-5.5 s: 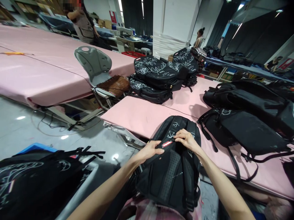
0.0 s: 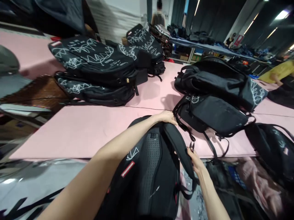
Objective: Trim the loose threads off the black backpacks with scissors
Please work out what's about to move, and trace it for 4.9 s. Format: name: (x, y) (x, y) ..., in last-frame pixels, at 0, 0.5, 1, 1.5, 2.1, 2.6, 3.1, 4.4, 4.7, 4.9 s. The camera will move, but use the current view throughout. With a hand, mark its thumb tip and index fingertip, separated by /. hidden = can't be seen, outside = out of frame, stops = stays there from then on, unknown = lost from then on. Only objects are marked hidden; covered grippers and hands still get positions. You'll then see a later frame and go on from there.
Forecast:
black backpack with white-patterned straps: (149, 171) (148, 178) (146, 182) (144, 179) (145, 174) (142, 177) (145, 178) (151, 179) (165, 173) (169, 173)
small thread scissors: (192, 148) (192, 154) (187, 161) (185, 161) (185, 159) (183, 159) (190, 160) (195, 210) outside outside
left hand: (178, 124)/(169, 122) (164, 125)/(164, 122) (104, 163)/(108, 151) (120, 129)/(127, 130) (117, 128)/(126, 130) (115, 128)/(125, 129) (110, 130)/(121, 130) (124, 206)/(100, 182) (135, 190)/(119, 172) unknown
right hand: (186, 146)/(181, 147) (184, 154)/(178, 153) (180, 161)/(175, 159) (178, 162)/(173, 160) (177, 161)/(172, 159) (176, 160)/(172, 159) (182, 160)/(181, 155) (188, 206)/(184, 203) outside outside

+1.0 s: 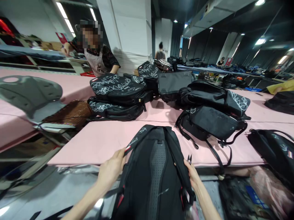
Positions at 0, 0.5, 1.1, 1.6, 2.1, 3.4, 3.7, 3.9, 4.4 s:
black backpack with white-patterned straps: (155, 176) (154, 176) (154, 173) (152, 176) (154, 176) (159, 177) (171, 173) (175, 172) (186, 168)
small thread scissors: (189, 160) (187, 160) (187, 159) (186, 159) (192, 159) (201, 206) outside outside (228, 206)
left hand: (125, 157)/(127, 150) (134, 135)/(139, 136) (132, 135)/(139, 136) (131, 135)/(138, 136) (128, 135)/(135, 136) (137, 200)/(119, 179) (147, 184)/(133, 170) unknown
right hand: (183, 160)/(179, 160) (181, 160)/(177, 161) (180, 160)/(176, 161) (180, 160)/(177, 161) (185, 159)/(184, 157) (194, 201)/(190, 203) (218, 218)/outside outside/(217, 215) (225, 201)/(222, 200)

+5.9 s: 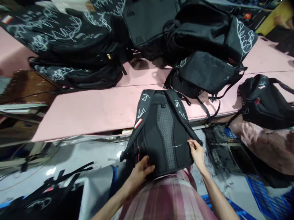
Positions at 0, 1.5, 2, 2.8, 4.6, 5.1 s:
black backpack with white-patterned straps: (163, 136) (153, 136) (150, 138) (154, 137) hidden hidden
small thread scissors: (193, 144) (153, 128) (139, 125) (160, 100) hidden hidden
left hand: (154, 162)/(151, 155) (137, 126)/(137, 124) (133, 124)/(133, 128) (156, 100)/(156, 101) unknown
right hand: (189, 143)/(187, 142) (153, 130)/(154, 124) (139, 126)/(141, 126) (161, 99)/(158, 101) unknown

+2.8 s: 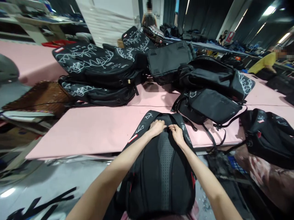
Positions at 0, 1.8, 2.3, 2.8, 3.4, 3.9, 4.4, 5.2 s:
black backpack with white-patterned straps: (162, 168) hidden hidden (163, 159) (161, 167) (161, 165) stops
small thread scissors: (170, 127) hidden hidden (170, 143) (174, 135) (177, 130) (178, 129) hidden

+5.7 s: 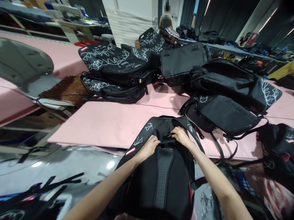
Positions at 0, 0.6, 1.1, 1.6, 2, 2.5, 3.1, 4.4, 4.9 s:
black backpack with white-patterned straps: (161, 168) (160, 170) (162, 175) (162, 171) (163, 167) (161, 164) (158, 166) (152, 159) (152, 159)
small thread scissors: hidden (177, 129) (204, 164) (205, 134) (204, 133) (201, 134) (167, 114) hidden hidden
left hand: (158, 143)/(162, 145) (159, 142)/(161, 142) (157, 150)/(166, 146) (145, 116)/(147, 118) (142, 116)/(146, 119) (150, 115)/(151, 119) (149, 143)/(149, 146) (134, 116)/(131, 120) (133, 117)/(130, 122)
right hand: (172, 136)/(171, 135) (176, 131)/(174, 129) (197, 162)/(201, 151) (198, 133)/(198, 130) (197, 132)/(197, 132) (194, 137)/(194, 133) (165, 116)/(165, 113) (159, 116)/(160, 114) (158, 116)/(159, 114)

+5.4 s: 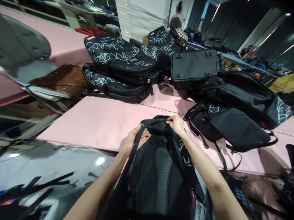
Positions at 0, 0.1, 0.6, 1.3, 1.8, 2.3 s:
black backpack with white-patterned straps: (162, 173) (162, 173) (161, 173) (161, 173) (162, 175) (163, 185)
left hand: (142, 125)/(139, 131) (142, 126)/(139, 132) (143, 129)/(140, 134) (144, 134)/(142, 139) (140, 177)/(141, 175) (149, 205)/(147, 204)
right hand: (167, 121)/(168, 120) (168, 121)/(168, 120) (167, 122)/(167, 119) (166, 122)/(166, 120) (190, 167)/(190, 161) (180, 189)/(181, 191)

